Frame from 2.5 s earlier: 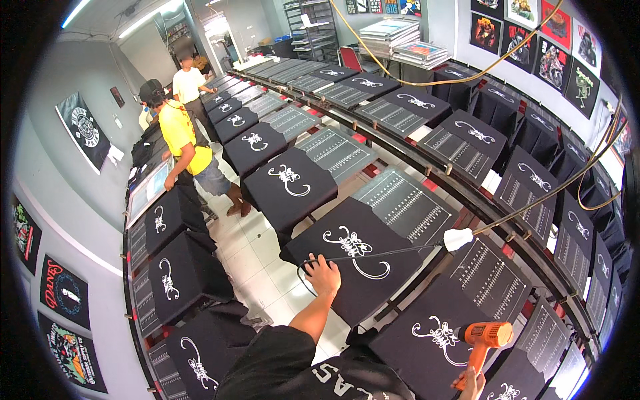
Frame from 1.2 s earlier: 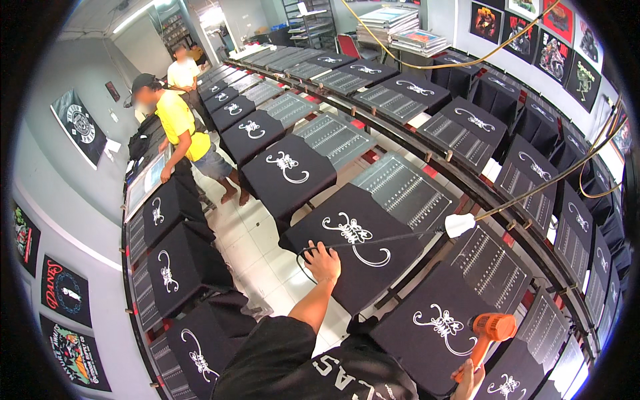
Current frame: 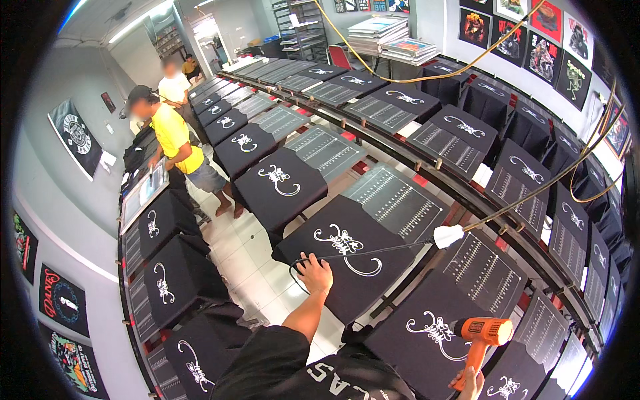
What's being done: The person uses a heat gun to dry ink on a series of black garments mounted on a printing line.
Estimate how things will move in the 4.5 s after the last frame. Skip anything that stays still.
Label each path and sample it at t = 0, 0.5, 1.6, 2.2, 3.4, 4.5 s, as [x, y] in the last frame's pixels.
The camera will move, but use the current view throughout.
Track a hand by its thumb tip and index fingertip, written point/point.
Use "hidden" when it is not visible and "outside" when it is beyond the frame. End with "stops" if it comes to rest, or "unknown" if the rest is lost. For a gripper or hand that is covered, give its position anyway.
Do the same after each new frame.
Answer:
orange heat gun: [483, 335] [484, 336] [482, 335] [482, 333] [462, 323] [447, 308]
power cord with white socket: [447, 236] [448, 233] [423, 222] [422, 217] [427, 220] [459, 243]
right hand: [475, 365]/[471, 364] [476, 364]/[465, 371] [463, 362]/[458, 365] [461, 357]/[456, 362] [446, 353]/[442, 356] [438, 337]/[435, 342]

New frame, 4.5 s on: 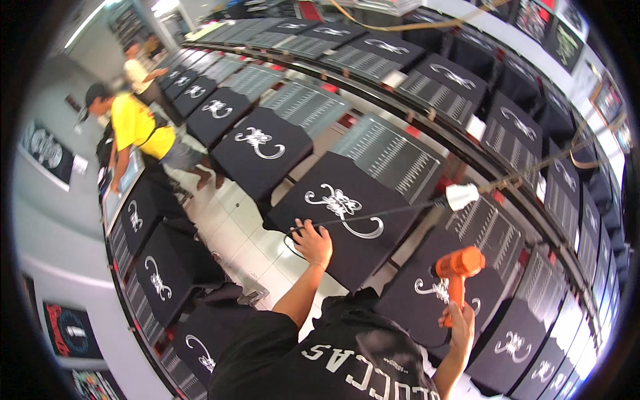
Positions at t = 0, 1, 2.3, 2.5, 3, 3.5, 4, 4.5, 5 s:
orange heat gun: [458, 269] [470, 291] [464, 293] [459, 292] [447, 290] [447, 280] [444, 280] [475, 300] [459, 288]
power cord with white socket: [460, 197] [445, 184] [443, 180] [444, 180] [448, 182] [450, 186] [456, 189] [458, 189] [433, 188]
left hand: [320, 229]/[307, 222] [316, 229]/[303, 221] [318, 229]/[304, 220] [317, 229]/[304, 220] [318, 229]/[305, 220] [318, 229]/[305, 220] [318, 230]/[306, 223] [321, 237]/[312, 227] [287, 228]/[279, 223]
right hand: [452, 300]/[448, 304] [456, 322]/[452, 323] [448, 325]/[444, 326] [444, 324]/[440, 326] [435, 326]/[431, 327] [435, 316]/[432, 317] [437, 315]/[433, 317] [470, 328]/[468, 319] [453, 318]/[451, 306]

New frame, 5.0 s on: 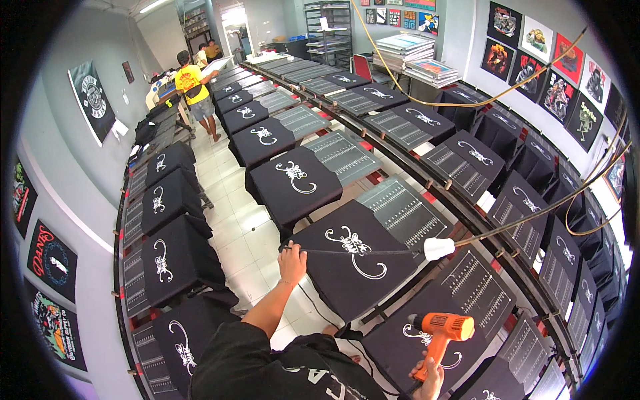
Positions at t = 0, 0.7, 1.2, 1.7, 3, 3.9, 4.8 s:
orange heat gun: [444, 331] [391, 238] [398, 252] [394, 253] [395, 264] [372, 254] [368, 235]
power cord with white socket: [438, 248] [349, 129] [326, 151] [345, 162] [353, 169] [362, 178] [373, 186]
left hand: [304, 253]/[298, 247] [266, 164]/[263, 166] [270, 182]/[266, 181] [274, 184]/[268, 182] stops
right hand: [433, 356]/[433, 348] [374, 259]/[373, 261] [377, 269]/[374, 276] [370, 267]/[368, 276] [371, 279]/[367, 286] [348, 269]/[346, 276] [344, 250]/[343, 258]

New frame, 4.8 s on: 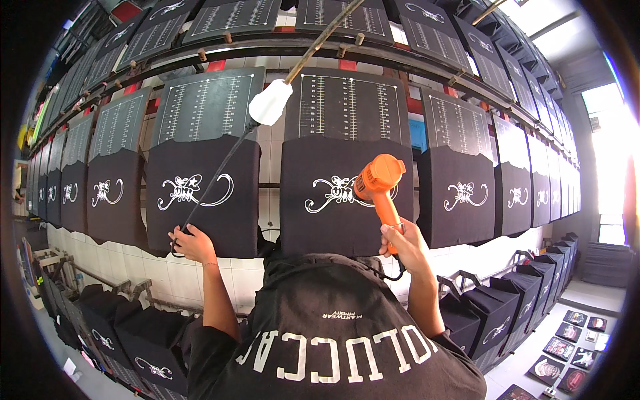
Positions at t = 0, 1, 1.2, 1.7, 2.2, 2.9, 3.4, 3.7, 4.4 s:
orange heat gun: [380, 182] [357, 167] [354, 164] [382, 173] [388, 167] [383, 168] [358, 174] [340, 167] [329, 169]
power cord with white socket: [270, 103] [275, 108] [282, 109] [278, 109] [274, 106] [262, 108] [256, 108] [213, 105] [243, 82]
left hand: [188, 226]/[177, 228] [188, 227]/[178, 229] [188, 226]/[178, 228] [189, 227]/[178, 229] [188, 226]/[177, 227] [188, 226]/[177, 228] [182, 228]/[172, 228] [167, 225]/[158, 227] [167, 223]/[158, 225]
right hand: [385, 226]/[383, 230] [363, 210]/[363, 213] [362, 206]/[363, 211] [385, 213]/[384, 218] [386, 207]/[385, 213] [385, 209]/[383, 216] [366, 218]/[364, 221] [347, 209]/[347, 214] [338, 214]/[340, 216]

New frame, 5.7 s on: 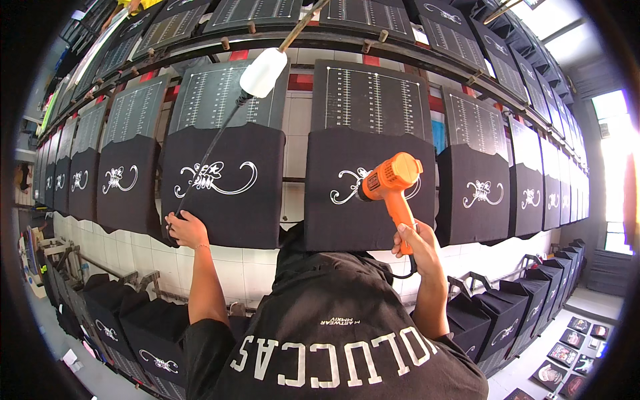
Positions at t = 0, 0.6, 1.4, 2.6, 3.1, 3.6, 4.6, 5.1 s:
orange heat gun: [392, 182] [370, 190] [354, 181] [230, 141] [228, 148] [236, 147] [240, 172] [222, 180]
power cord with white socket: [263, 73] [265, 73] [277, 78] [77, 117] [85, 118] [93, 126] [117, 114] [127, 100]
left hand: [182, 212]/[172, 214] [182, 212]/[172, 214] [183, 212]/[173, 214] [91, 206]/[93, 210] [96, 207]/[97, 210] [94, 207]/[96, 207] [95, 208]/[95, 207] [100, 208]/[100, 209]
right hand: [398, 225]/[395, 227] [379, 236]/[378, 236] [366, 227]/[366, 229] [224, 184]/[232, 195] [220, 191]/[227, 200] [227, 188]/[234, 197] [230, 214]/[236, 222] [215, 225]/[223, 230]

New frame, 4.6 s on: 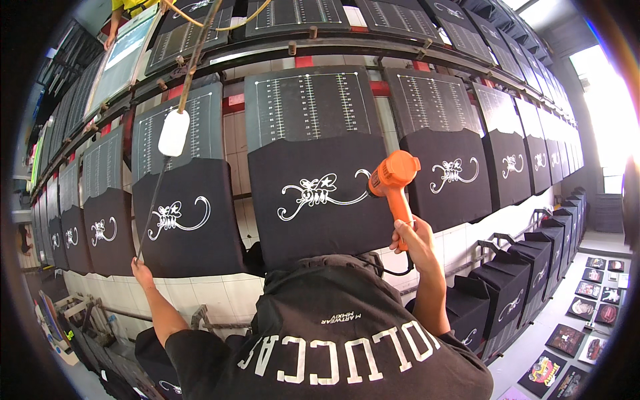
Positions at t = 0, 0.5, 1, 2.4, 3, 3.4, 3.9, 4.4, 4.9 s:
orange heat gun: [394, 180] [378, 191] [350, 188] [318, 179] [318, 168] [341, 162] [348, 163] [346, 174] [312, 176]
power cord with white socket: [174, 133] [196, 112] [209, 112] stops
left hand: [134, 259]/[132, 257] [141, 257]/[140, 258] [148, 256]/[138, 257] [168, 259]/[164, 273] [168, 259]/[164, 272] [168, 259]/[164, 272] [167, 259]/[163, 272] [168, 259]/[163, 272] [161, 261]/[154, 270]
right hand: [399, 220]/[396, 226] [388, 234]/[386, 237] [364, 232]/[364, 233] [330, 222]/[332, 224] [332, 211]/[335, 215] [348, 206]/[351, 211] [355, 204]/[355, 210] [355, 217]/[357, 224] [321, 220]/[322, 224]

